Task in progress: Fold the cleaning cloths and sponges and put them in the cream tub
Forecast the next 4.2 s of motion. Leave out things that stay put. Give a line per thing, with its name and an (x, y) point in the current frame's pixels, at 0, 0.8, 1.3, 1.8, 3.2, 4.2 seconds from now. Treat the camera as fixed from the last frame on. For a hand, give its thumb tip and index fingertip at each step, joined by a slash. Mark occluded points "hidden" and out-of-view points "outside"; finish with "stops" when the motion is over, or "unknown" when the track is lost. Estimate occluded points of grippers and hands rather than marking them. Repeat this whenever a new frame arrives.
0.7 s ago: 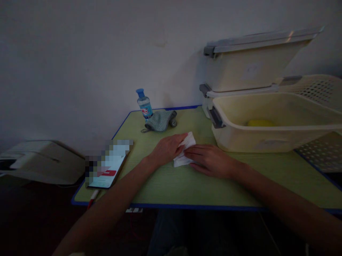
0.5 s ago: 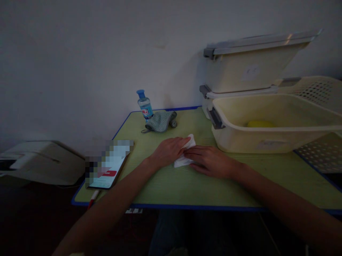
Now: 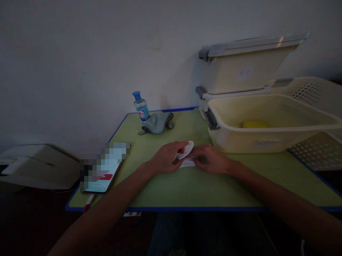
white cloth: (186, 154) (189, 159) (188, 159) (184, 161) (188, 152) (187, 153)
left hand: (182, 158)/(188, 145) (178, 160)/(192, 149) (176, 164)/(184, 165) (180, 160)/(183, 158) (187, 163)/(185, 156) (191, 162)/(192, 162)
right hand: (194, 160)/(183, 162) (196, 154)/(195, 157) (200, 160)/(196, 161) (191, 154)/(196, 159) (185, 148)/(188, 143) (189, 142)/(190, 147)

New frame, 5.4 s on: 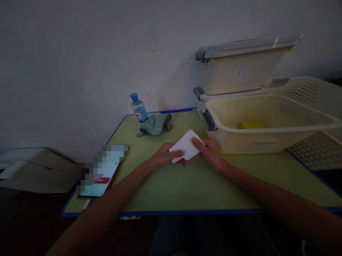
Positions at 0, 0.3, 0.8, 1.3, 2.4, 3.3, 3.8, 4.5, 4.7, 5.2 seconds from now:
white cloth: (186, 146) (190, 143) (186, 137) (186, 138) (180, 150) (180, 151) (178, 158) (275, 96) (271, 106) (271, 115)
open cream tub: (263, 124) (263, 124) (263, 124) (263, 124) (263, 124) (263, 124) (263, 124) (263, 124) (256, 122) (262, 128)
left hand: (186, 152)/(186, 158) (186, 153)/(188, 157) (186, 147)/(184, 150) (189, 152)/(186, 152) (179, 140)/(173, 144) (177, 138)/(174, 141) (173, 138)/(172, 140) (227, 147)/(237, 131) (249, 146)/(247, 130) (247, 146)/(241, 148)
right hand: (192, 138)/(200, 155) (197, 135)/(201, 151) (186, 142)/(191, 141) (188, 141)/(191, 145) (185, 150)/(188, 141) (179, 166)/(173, 136) (183, 180)/(169, 137) (270, 107)/(270, 73) (269, 117)/(262, 86) (276, 124)/(261, 97)

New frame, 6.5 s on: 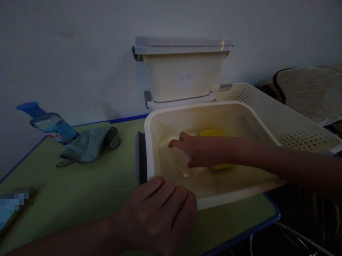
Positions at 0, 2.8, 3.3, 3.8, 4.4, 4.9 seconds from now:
white cloth: (188, 158) (185, 142) stops
grey-green cleaning cloth: (89, 145) (89, 145) (89, 145) (89, 145) (105, 146) (108, 177)
open cream tub: (208, 155) (200, 142) (196, 141) (202, 143) stops
left hand: (191, 206)/(190, 201) (187, 172)/(178, 168) (186, 164)/(183, 153) (124, 148)/(117, 124) (101, 156)/(105, 153) (108, 188)/(114, 181)

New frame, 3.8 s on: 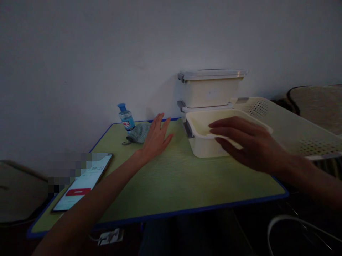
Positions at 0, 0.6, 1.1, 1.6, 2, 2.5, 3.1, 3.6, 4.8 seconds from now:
grey-green cleaning cloth: (140, 133) (151, 135) (160, 150) (155, 147) (150, 150) (151, 152) (149, 151) (151, 151) (160, 153)
left hand: (172, 133)/(170, 118) (148, 142)/(150, 141) (164, 154)/(162, 155) unknown
right hand: (216, 139)/(206, 135) (166, 155)/(162, 153) (167, 158)/(162, 149) (169, 158)/(167, 158) (168, 164)/(168, 168) (166, 167)/(161, 170) (168, 153)/(166, 152) (177, 154)/(164, 152) (170, 171)/(164, 155)

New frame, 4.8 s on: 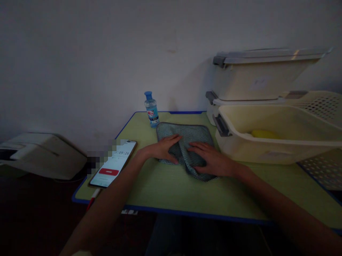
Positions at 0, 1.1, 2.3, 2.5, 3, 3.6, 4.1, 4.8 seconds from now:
grey-green cleaning cloth: (184, 148) (185, 154) (182, 167) (183, 168) (182, 167) (181, 163) (183, 160) (180, 162)
left hand: (175, 164)/(181, 137) (185, 150)/(184, 138) (171, 169)/(171, 152) (173, 154)/(171, 141) (179, 147)/(177, 136) (175, 144)/(171, 133) (176, 147)/(173, 133) (175, 176)/(175, 157)
right hand: (194, 169)/(187, 150) (185, 150)/(184, 139) (192, 175)/(188, 154) (191, 153)/(184, 141) (182, 147)/(180, 137) (180, 143)/(184, 132) (183, 143)/(180, 133) (187, 173)/(184, 157)

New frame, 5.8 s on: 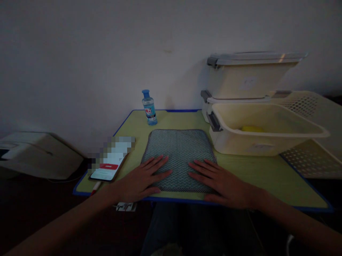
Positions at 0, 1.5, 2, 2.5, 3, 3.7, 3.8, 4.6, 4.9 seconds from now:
grey-green cleaning cloth: (178, 159) (182, 184) (179, 192) (179, 182) (178, 178) stops
left hand: (159, 189)/(172, 172) (128, 219)/(157, 208) unknown
right hand: (203, 200)/(189, 174) (253, 229)/(214, 215) (252, 233)/(227, 227) (210, 161)/(209, 166) (206, 155)/(205, 160) (205, 157)/(203, 156) (205, 157)/(204, 156) (204, 158)/(206, 160) (205, 158)/(207, 160)

